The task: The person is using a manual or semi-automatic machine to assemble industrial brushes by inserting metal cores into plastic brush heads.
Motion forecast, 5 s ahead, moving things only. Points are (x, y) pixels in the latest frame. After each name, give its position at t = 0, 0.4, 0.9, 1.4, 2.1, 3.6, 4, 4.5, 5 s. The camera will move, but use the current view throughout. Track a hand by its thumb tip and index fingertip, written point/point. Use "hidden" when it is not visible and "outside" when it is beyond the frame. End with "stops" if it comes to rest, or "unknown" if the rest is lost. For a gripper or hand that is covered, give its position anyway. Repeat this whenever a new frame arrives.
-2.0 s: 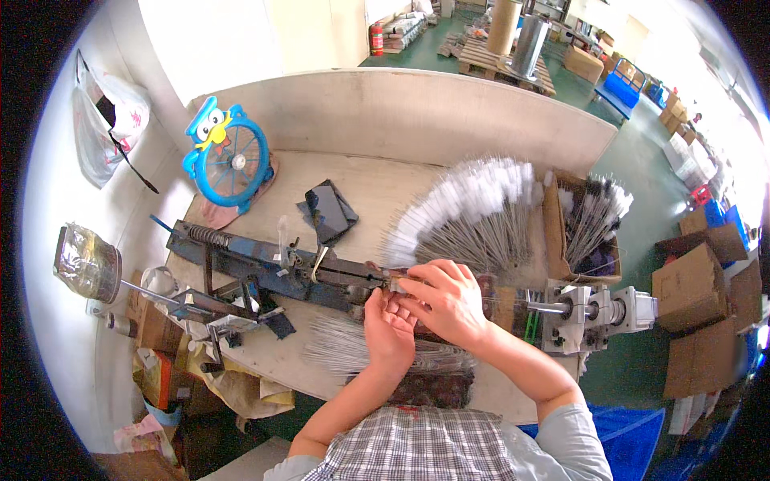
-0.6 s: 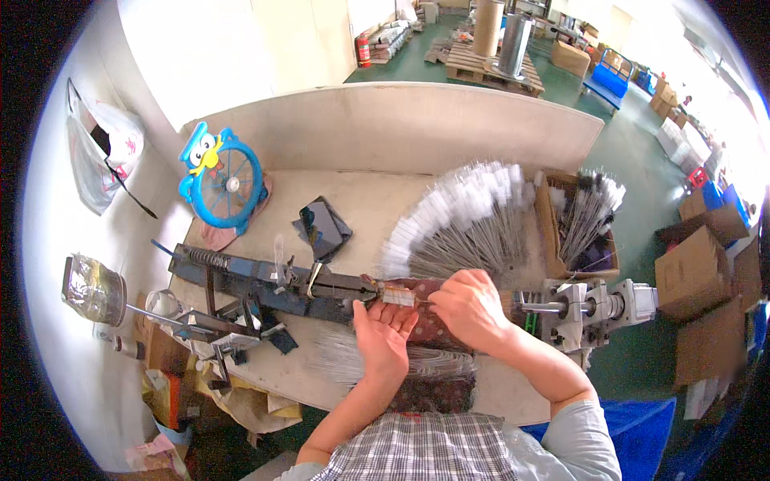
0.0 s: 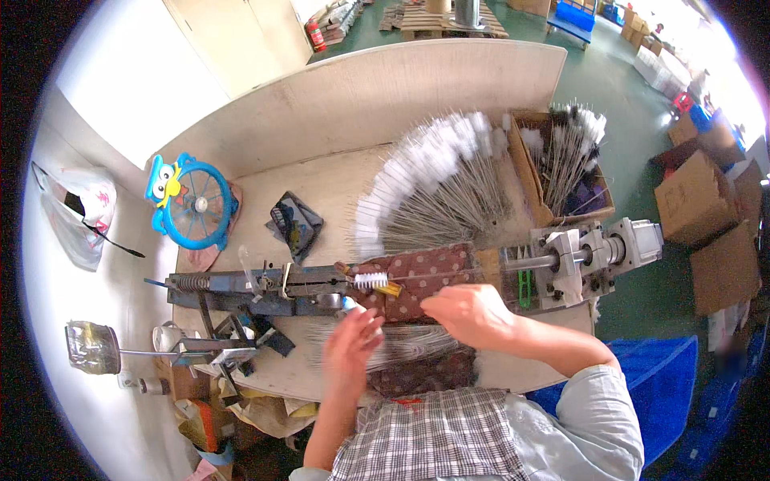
yellow bristle comb tool: (389, 289) (389, 289) (389, 289) (389, 289) hidden hidden hidden (392, 315) (417, 278)
white-handled clamp lever: (353, 307) (353, 307) (353, 307) (353, 307) hidden (369, 321) (358, 320) (349, 319) (349, 319)
dark metal bristle dispenser lever: (230, 385) (215, 375) (229, 384) stops
wire-stem white brush 1: (372, 280) (372, 280) (372, 280) (395, 321) hidden hidden hidden hidden hidden
wire-stem white brush 2: hidden hidden hidden (449, 312) (456, 278) (362, 276) (373, 282) stops
white bristle tuft 1: hidden hidden hidden hidden hidden hidden hidden (279, 331) (401, 282)
left hand: (345, 325)/(351, 309) (210, 389)/(219, 384) (341, 332)/(345, 318) (318, 340)/(348, 346) (445, 252)/(446, 239) (366, 304)/(371, 301) (360, 325)/(348, 323) (267, 342)/(275, 342) (399, 290)/(409, 290)
right hand: (439, 317)/(435, 310) (461, 328)/(461, 323) (482, 318)/(474, 312) (517, 305)/(511, 294) (490, 272)/(491, 267) (388, 294)/(383, 287) (396, 312)/(384, 298) (414, 314)/(393, 303) (430, 280)/(425, 268)

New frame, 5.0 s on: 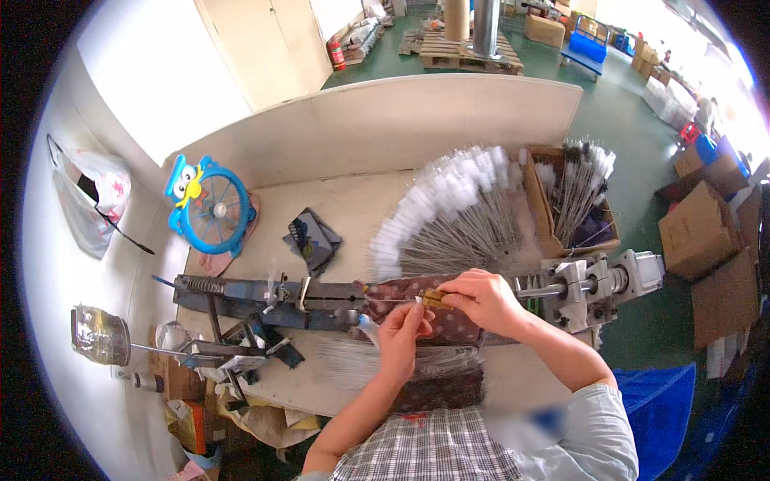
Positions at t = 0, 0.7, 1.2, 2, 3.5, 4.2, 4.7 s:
yellow bristle comb tool: (436, 297) (398, 298) (399, 301) (387, 300) (397, 305) (404, 311) (404, 311)
white-handled clamp lever: (368, 327) (368, 327) (368, 327) (368, 327) (368, 327) (368, 327) (390, 334)
wire-stem white brush 2: (397, 299) (385, 297) (385, 297) (381, 298) (397, 299) stops
white bristle tuft 1: (419, 301) (391, 300) (388, 298) hidden hidden hidden hidden
left hand: (416, 308)/(425, 308) (389, 303)/(398, 308) (364, 301)/(389, 298) (388, 306)/(387, 299) (362, 312)/(392, 302) (214, 391)/(225, 387) (387, 328)/(388, 325)
right hand: (448, 299)/(443, 288) (401, 298)/(402, 289) (396, 309)/(395, 289) (405, 313)/(395, 298) (444, 316)/(440, 307) (475, 348)/(480, 341) (494, 336)/(488, 326)

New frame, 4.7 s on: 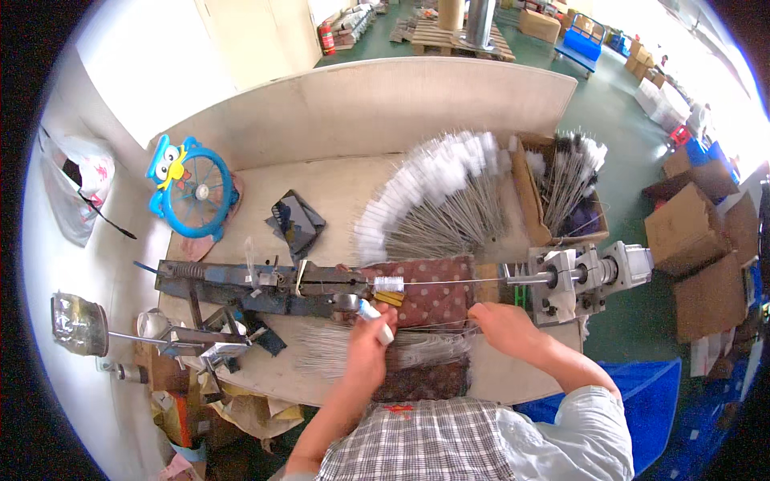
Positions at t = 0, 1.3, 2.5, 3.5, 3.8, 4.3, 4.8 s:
yellow bristle comb tool: (389, 297) hidden (390, 299) (404, 308) (408, 301) (410, 309) (425, 286)
white-handled clamp lever: (377, 321) (307, 317) (365, 320) stops
dark metal bristle dispenser lever: (211, 380) (211, 380) (211, 380) (211, 381) (225, 373) stops
wire-stem white brush 3: (427, 326) (409, 268) (390, 282) stops
white bristle tuft 2: hidden hidden hidden hidden hidden (275, 324) (303, 326)
left hand: (373, 315)/(373, 312) (428, 255)/(429, 250) (382, 319)/(379, 314) (235, 392)/(235, 391) (262, 368)/(267, 363) (270, 329)/(279, 331) (300, 333)/(307, 335)
right hand: (481, 326)/(476, 315) (487, 284)/(485, 277) (418, 322)/(409, 307) (412, 313)/(403, 304) (415, 306)/(408, 297) (419, 310)/(408, 301) (439, 292)/(424, 277)

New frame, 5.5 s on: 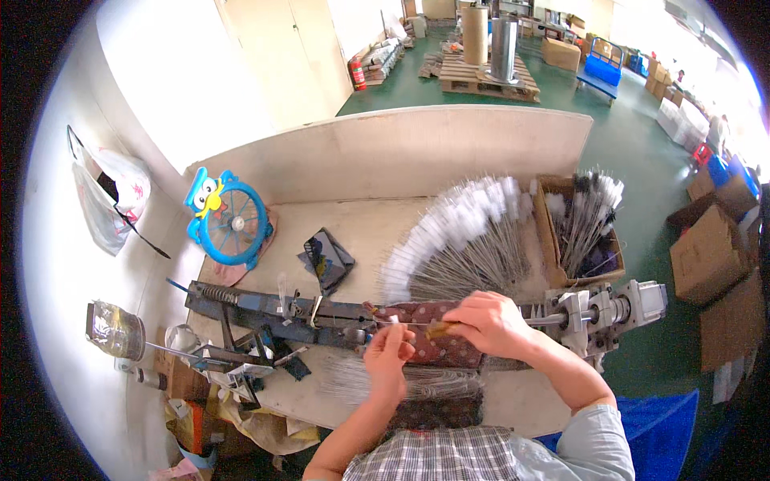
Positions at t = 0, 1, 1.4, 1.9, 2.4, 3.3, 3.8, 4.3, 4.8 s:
yellow bristle comb tool: (439, 328) (405, 326) (395, 322) hidden hidden hidden hidden (396, 327) (410, 332)
wire-stem white brush 3: (411, 323) (396, 322) (390, 319) (390, 318) (389, 322) (388, 323) (387, 322) (390, 324) (404, 322)
left hand: (396, 328)/(402, 328) (386, 329)/(393, 324) (394, 330)/(394, 323) (378, 322)/(391, 316) (395, 326)/(394, 322) (396, 326)/(395, 321) (396, 327)/(397, 322) (359, 330)/(389, 322) (371, 353)/(374, 340)
right hand: (453, 331)/(449, 319) (403, 332)/(402, 311) (411, 336)/(406, 320) (402, 332)/(396, 312) (410, 335)/(404, 318) (413, 335)/(406, 320) (412, 335)/(405, 320) (433, 335)/(432, 325) (453, 357)/(448, 348)

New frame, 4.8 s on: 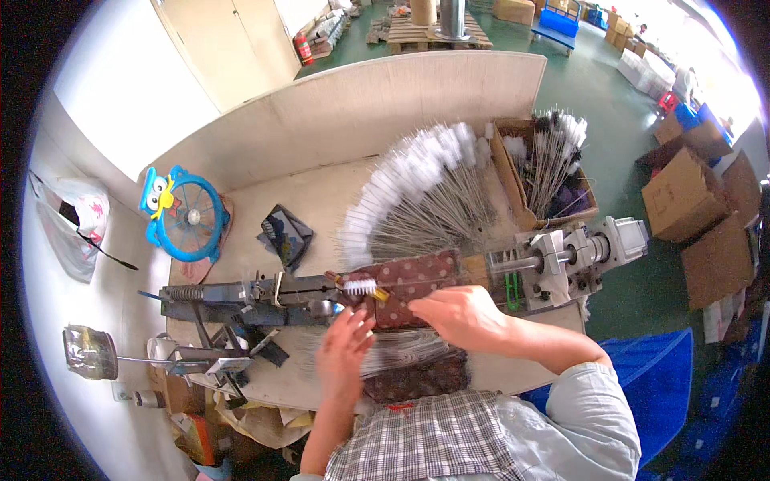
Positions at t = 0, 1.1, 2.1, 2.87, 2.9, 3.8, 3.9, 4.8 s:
yellow bristle comb tool: (378, 293) (378, 293) (378, 293) hidden hidden hidden hidden (393, 302)
white-handled clamp lever: hidden (377, 320) (294, 328) (294, 328) (294, 328) (341, 321) (352, 325) (352, 325)
wire-stem white brush 3: (360, 286) (360, 286) (376, 275) hidden hidden hidden hidden hidden
wire-stem white brush 4: hidden (436, 330) (410, 225) (350, 290) (348, 292) (365, 287) stops
left hand: (341, 326)/(344, 312) (384, 305)/(392, 310) (445, 275)/(443, 272) (329, 334)/(341, 335) (318, 331)/(334, 335) (363, 326)/(354, 325) (347, 330)/(334, 330) (263, 356)/(267, 357)
right hand: (427, 318)/(420, 309) (486, 327)/(477, 317) (489, 246)/(484, 240) (351, 293)/(357, 292) (348, 292)/(355, 291) (376, 313)/(367, 297) (385, 321)/(379, 310) (408, 303)/(393, 291)

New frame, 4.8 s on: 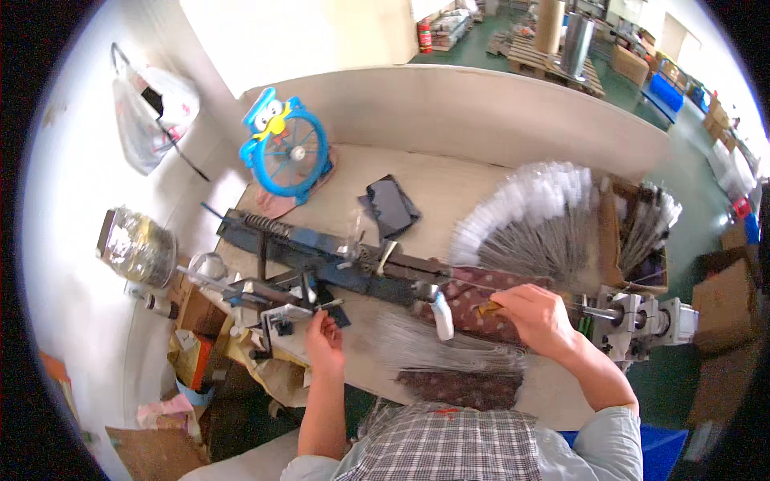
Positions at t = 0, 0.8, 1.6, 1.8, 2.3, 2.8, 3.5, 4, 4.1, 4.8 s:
yellow bristle comb tool: (490, 308) (499, 286) hidden hidden hidden hidden hidden hidden hidden hidden
white bristle tuft 3: (328, 304) (455, 282) (456, 285) hidden hidden hidden hidden hidden hidden hidden
left hand: (318, 315)/(322, 317) (454, 289)/(459, 292) (437, 286)/(456, 283) (451, 289)/(457, 284) stops
right hand: (505, 312)/(498, 298) (508, 297)/(510, 287) (458, 300)/(465, 275) (471, 298)/(472, 278) (473, 300)/(472, 284) (481, 302)/(481, 284) (473, 302)/(474, 282) stops

